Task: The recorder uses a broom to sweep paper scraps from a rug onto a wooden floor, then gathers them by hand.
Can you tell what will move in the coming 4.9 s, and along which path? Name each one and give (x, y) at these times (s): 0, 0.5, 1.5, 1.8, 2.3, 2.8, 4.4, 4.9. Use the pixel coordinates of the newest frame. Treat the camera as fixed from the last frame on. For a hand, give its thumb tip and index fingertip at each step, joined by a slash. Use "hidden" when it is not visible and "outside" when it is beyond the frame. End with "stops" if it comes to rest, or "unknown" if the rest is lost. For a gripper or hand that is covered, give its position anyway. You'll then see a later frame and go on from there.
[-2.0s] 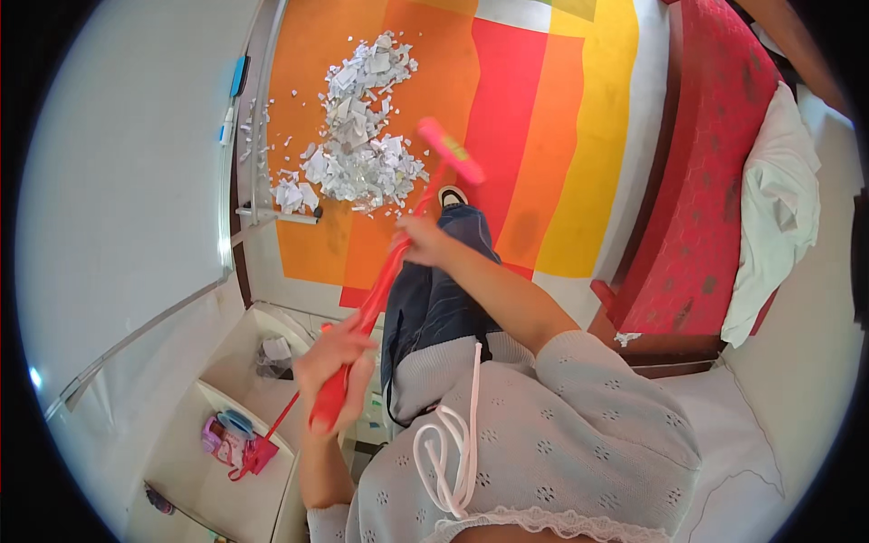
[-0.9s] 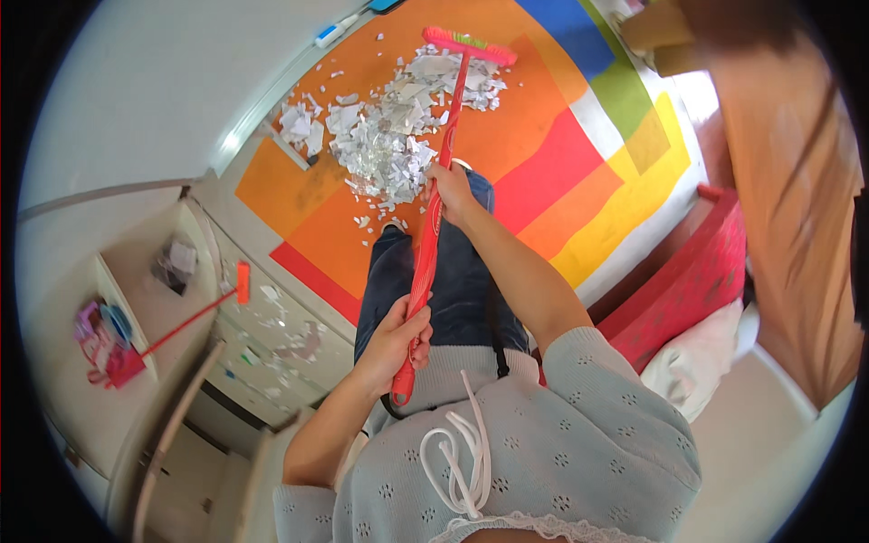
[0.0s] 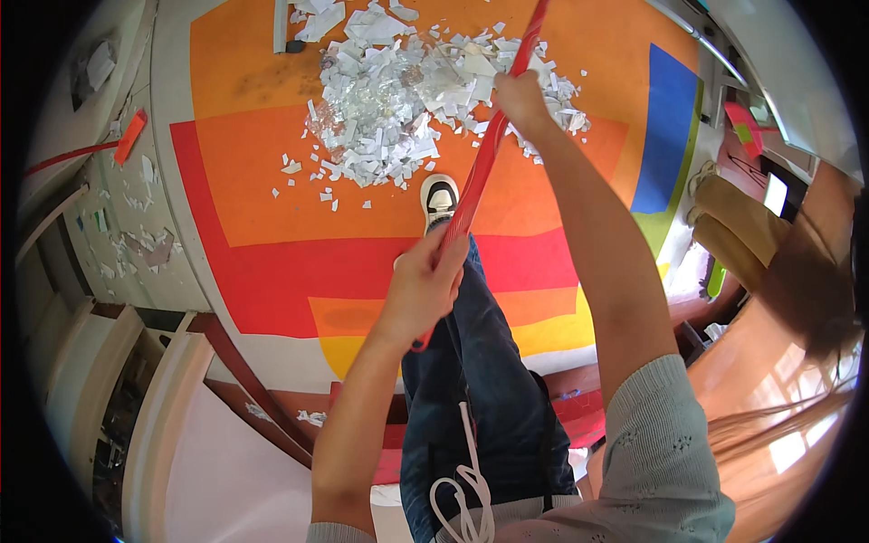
red broom with pink head: (497, 129) (533, 152) (443, 131) (470, 135) (470, 129) (443, 147) (388, 182) (472, 207)
pile of white paper scraps: (407, 95) (407, 95) (407, 95) (407, 95) (407, 95) (407, 95) (390, 97) (379, 104)
left hand: (470, 240)/(473, 242) (491, 301)/(493, 291) (431, 341)/(424, 337) (451, 312)/(440, 301) (445, 287)/(438, 274) (436, 330)/(420, 299) (451, 376)/(462, 370) (572, 436)/(559, 427)
right hand: (497, 78)/(515, 79) (519, 134)/(536, 128) (424, 150)/(452, 128) (462, 106)/(487, 105) (455, 92)/(484, 86) (422, 122)/(451, 106) (377, 159)/(401, 146) (459, 202)/(478, 176)

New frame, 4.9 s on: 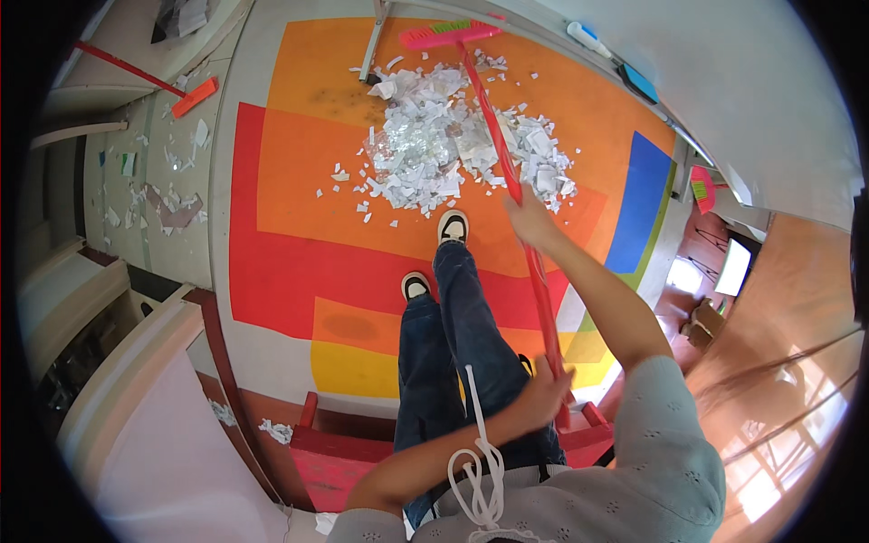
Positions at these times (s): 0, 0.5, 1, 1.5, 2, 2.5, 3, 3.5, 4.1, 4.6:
red broom with pink head: (517, 197) (521, 218) (521, 208) (521, 217) (534, 224) (534, 194) (486, 258) (475, 273) (507, 256) (526, 249)
pile of white paper scraps: (448, 136) (461, 144) (457, 136) (458, 143) (470, 148) (463, 143) (489, 144) (499, 157) (543, 150) (574, 152)
left hand: (572, 369)/(561, 367) (593, 374)/(577, 367) (600, 372)/(584, 361) (597, 383)/(583, 373) (599, 392)/(588, 382) (555, 302)/(548, 311) (453, 448)/(454, 444) (431, 457)/(433, 470) (450, 450)/(449, 467) (482, 454)/(473, 469)
right hand: (506, 197)/(516, 188) (504, 210)/(517, 192) (510, 195)/(521, 184) (508, 206)/(516, 199) (519, 216)/(529, 198) (524, 143)/(524, 152) (463, 278)/(476, 269) (443, 288)/(459, 281) (465, 269)/(479, 263) (476, 252)/(488, 246)

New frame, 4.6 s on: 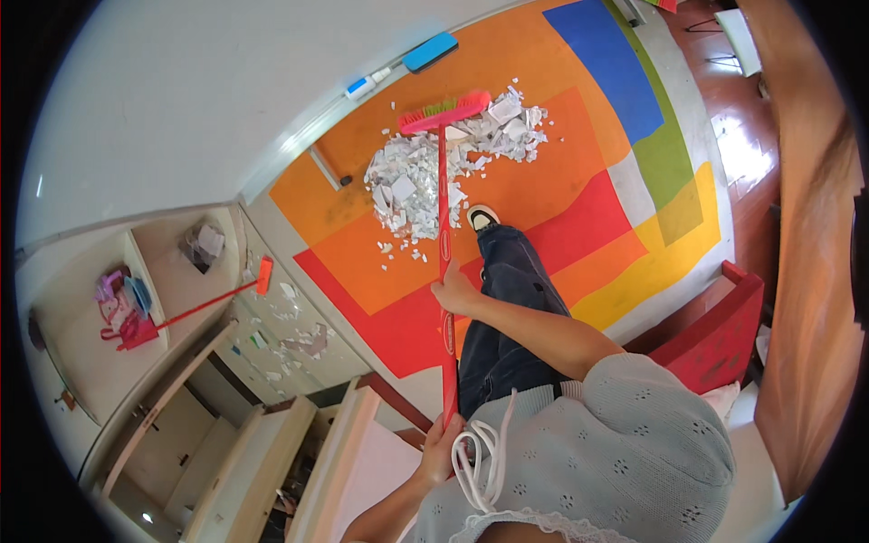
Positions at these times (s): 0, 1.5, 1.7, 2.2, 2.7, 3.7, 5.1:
red broom with pink head: (445, 265) (444, 281) (408, 297) (472, 274) (498, 257) (476, 274) (420, 286)
pile of white paper scraps: (432, 170) (475, 222) (455, 227) (482, 230) (482, 230) (482, 230) (439, 210)
left hand: (454, 408)/(465, 418) (385, 388)/(391, 395) (337, 433)/(339, 434) (411, 378)/(407, 381) (447, 352)/(436, 362) (438, 382)/(439, 380) (371, 382)/(387, 401)
right hand: (433, 280)/(448, 263) (423, 259)/(423, 262) (384, 310)/(393, 311) (455, 252)/(461, 258) (499, 215)/(502, 223) (476, 226)/(478, 230) (408, 263)/(418, 265)

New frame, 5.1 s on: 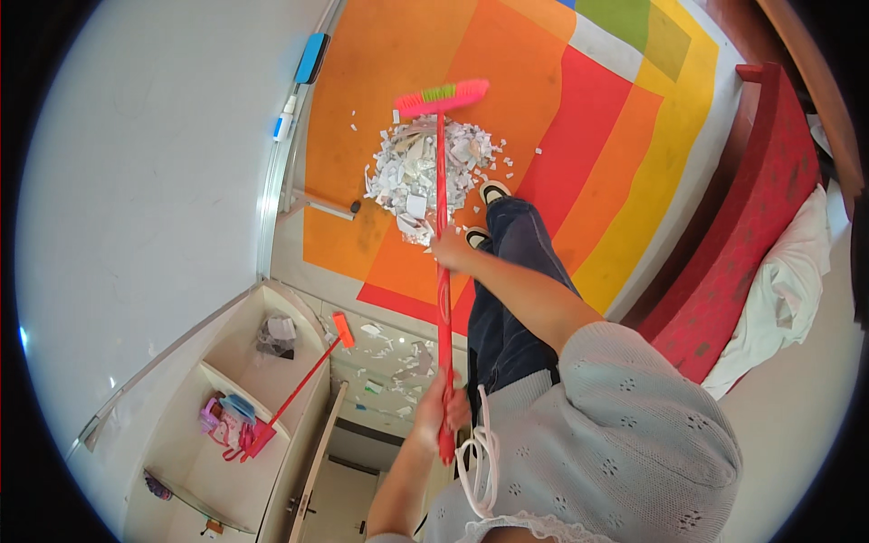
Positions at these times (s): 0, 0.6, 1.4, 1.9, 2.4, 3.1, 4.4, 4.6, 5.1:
red broom with pink head: (443, 251) (406, 275) (404, 331) (377, 391) (460, 348) (473, 345) (428, 347) (421, 371) (406, 356)
pile of white paper scraps: (425, 172) (423, 175) (414, 212) (409, 268) (419, 251) (419, 251) (419, 251) (426, 264) (423, 268)
left hand: (435, 371)/(460, 382) (410, 380)/(433, 382) (392, 405)/(406, 407) (365, 465)/(375, 467) (438, 416)/(451, 421) (441, 424)/(451, 426) (415, 431)/(420, 430) (403, 464)/(403, 462) (387, 446)/(395, 449)
right hand: (428, 237)/(442, 234) (394, 265)/(402, 259) (404, 287)/(416, 278) (375, 360)/(383, 356) (458, 292)/(463, 289) (460, 302)/(461, 301) (418, 325)/(424, 323) (402, 364)/(413, 353) (390, 351)/(400, 348)

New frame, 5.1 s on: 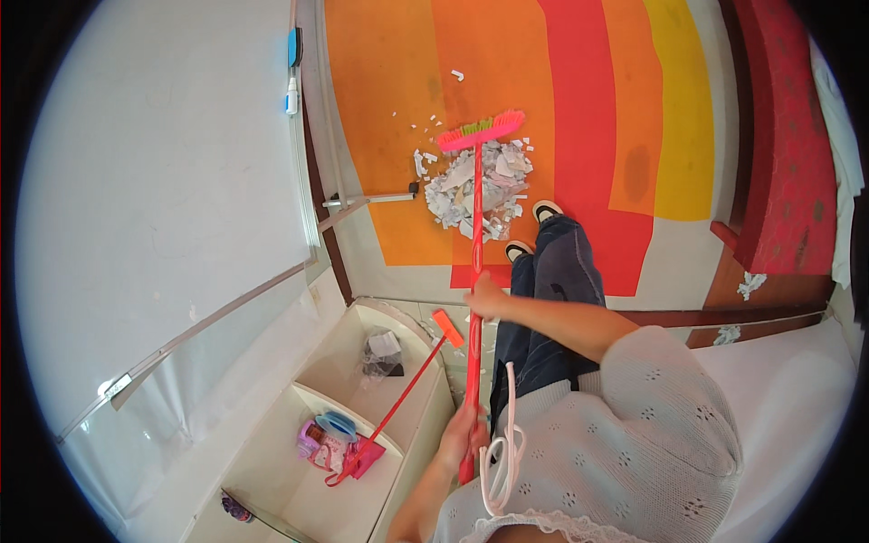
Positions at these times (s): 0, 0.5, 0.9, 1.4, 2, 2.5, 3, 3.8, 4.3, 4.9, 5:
red broom with pink head: (477, 278) (480, 258) (467, 229) (480, 230) (427, 214) (436, 247) (452, 278) (466, 294) (492, 273) (415, 350) (410, 359)
pile of white paper scraps: (474, 186) (460, 188) (460, 188) (460, 188) (460, 188) (460, 188) (456, 189) (461, 200) (456, 211) (430, 272) (425, 280)
left hand: (467, 401)/(482, 407) (476, 368)/(492, 379) (463, 335)/(483, 345) (473, 341)/(490, 352) (431, 308)/(456, 306) (448, 362)/(467, 375) (461, 407)/(479, 424) (476, 403)/(492, 419) (478, 385)/(493, 383) (383, 435)/(396, 433) (379, 442)/(391, 439)
right hand: (464, 288)/(477, 285) (474, 256)/(482, 251) (458, 219)/(473, 212) (476, 216)/(485, 210) (423, 202)/(435, 198) (436, 255)/(447, 243) (452, 297)/(464, 278) (464, 302)/(478, 289) (484, 251)/(500, 243) (419, 332)/(431, 331) (411, 342)/(427, 337)

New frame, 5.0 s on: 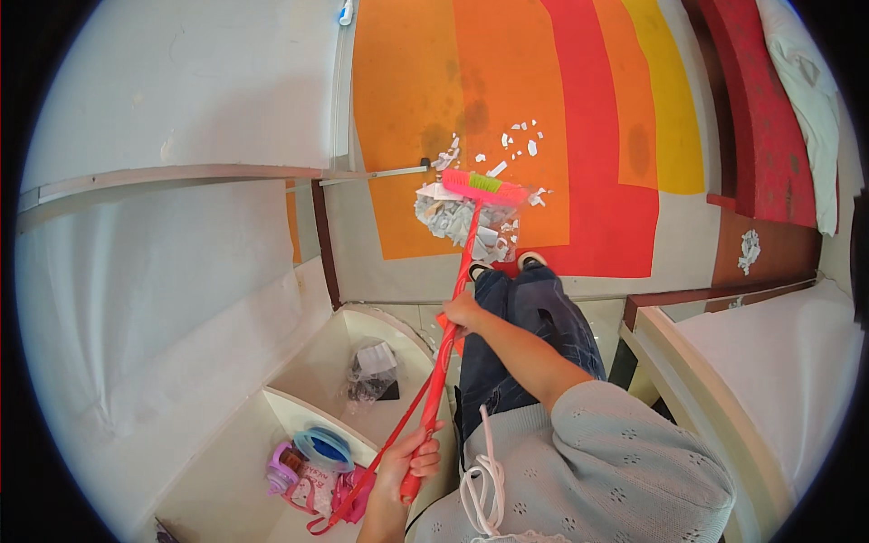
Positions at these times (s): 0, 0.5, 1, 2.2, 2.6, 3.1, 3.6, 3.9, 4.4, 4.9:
red broom with pink head: (455, 310) (486, 328) (564, 310) (377, 342) (336, 334) (314, 348) (355, 357) (383, 340) (391, 355) (394, 372)
pile of white paper scraps: (466, 217) (471, 240) (471, 240) (414, 259) (398, 252) (369, 255) (353, 271) stops
left hand: (421, 432)/(442, 426) (453, 478)/(469, 458) (571, 384)/(562, 372) (318, 410)/(305, 420) (259, 403)/(251, 411) (227, 422)/(232, 435) (272, 451)/(289, 460) (318, 421)/(327, 427) (323, 444)/(330, 453) (333, 452)/(331, 461)
right hand: (445, 304)/(461, 302) (472, 306)/(485, 306) (552, 261)/(550, 269) (408, 299)/(409, 308) (362, 298)/(359, 306) (325, 321)/(323, 329) (380, 306)/(383, 314) (407, 296)/(410, 301) (420, 311)/(422, 313) (420, 330)/(421, 332)

